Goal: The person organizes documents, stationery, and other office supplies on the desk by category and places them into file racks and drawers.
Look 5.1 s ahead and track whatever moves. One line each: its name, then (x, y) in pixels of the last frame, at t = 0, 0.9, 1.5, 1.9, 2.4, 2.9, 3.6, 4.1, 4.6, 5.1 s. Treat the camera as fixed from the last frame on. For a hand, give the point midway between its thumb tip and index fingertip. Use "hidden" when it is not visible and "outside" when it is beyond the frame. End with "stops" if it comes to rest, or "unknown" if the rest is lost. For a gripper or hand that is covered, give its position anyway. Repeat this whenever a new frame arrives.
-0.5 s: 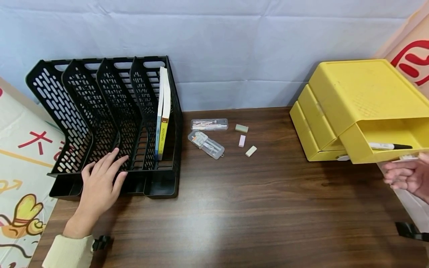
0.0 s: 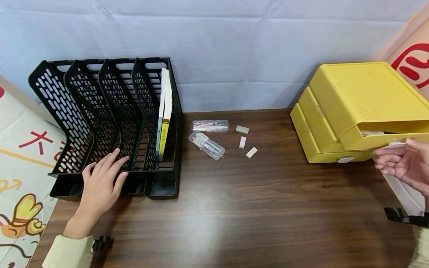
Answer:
yellow top drawer: (385, 138) (379, 131) stops
yellow middle drawer: (339, 147) (339, 147) (339, 147) (339, 147) (339, 147) (339, 147) (339, 147) (352, 145) (355, 148) (360, 153)
right hand: (393, 144) (386, 134) (386, 135) (382, 141) (373, 151) (366, 149) (364, 149) (364, 149) (366, 153) (371, 162)

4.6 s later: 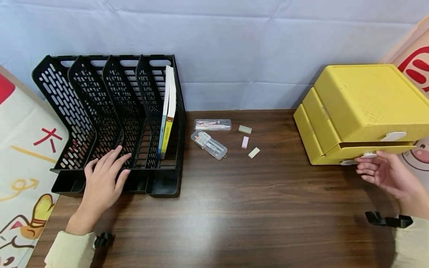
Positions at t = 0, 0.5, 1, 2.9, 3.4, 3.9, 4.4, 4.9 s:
yellow middle drawer: (365, 150) (369, 155) (373, 160) (377, 167) stops
right hand: (371, 156) (376, 165) (381, 176) unknown

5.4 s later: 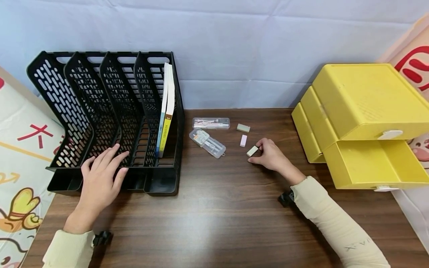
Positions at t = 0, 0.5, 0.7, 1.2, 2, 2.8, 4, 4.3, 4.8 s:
cream white eraser: (252, 151) (252, 151) (253, 150) (252, 150) (269, 155) (323, 155) (349, 169) hidden hidden
right hand: (258, 154) (258, 153) (258, 153) (257, 151) (274, 157) (328, 155) (353, 171) unknown

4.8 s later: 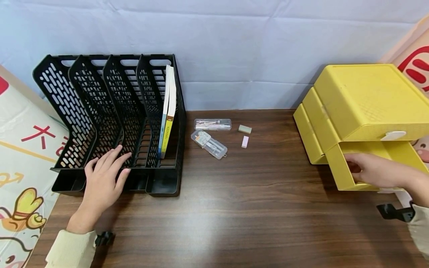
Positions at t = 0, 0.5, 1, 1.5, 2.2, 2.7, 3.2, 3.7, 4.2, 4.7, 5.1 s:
pale pink eraser: (245, 141) (245, 141) (245, 141) (245, 141) (245, 141) (245, 141) (245, 142) (246, 142) (251, 143) (267, 145) (287, 148)
right hand: (343, 170) (353, 161) (339, 154) (291, 159) (259, 148) (251, 142) (248, 142) (249, 143) (255, 144) (269, 146) (288, 150)

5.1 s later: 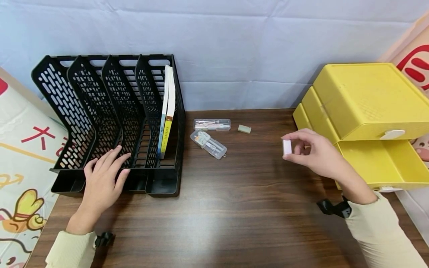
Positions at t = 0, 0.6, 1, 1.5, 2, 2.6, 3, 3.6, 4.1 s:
pale pink eraser: (287, 147) (336, 154) (358, 159) (356, 162) (353, 165) (348, 164) hidden hidden hidden
right hand: (288, 149) (338, 154) (360, 157) (359, 162) (355, 167) (349, 167) (347, 166) (349, 166) (352, 163)

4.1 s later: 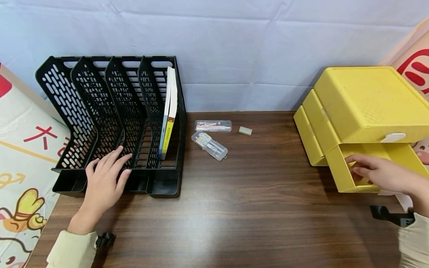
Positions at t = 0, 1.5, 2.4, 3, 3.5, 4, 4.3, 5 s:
pale green eraser: (245, 131) (245, 131) (245, 131) (245, 130) (243, 131) (247, 135) (251, 136) (265, 138)
right hand: (353, 166) (301, 144) (259, 129) (249, 131) (247, 131) (251, 135) (255, 136) (268, 140)

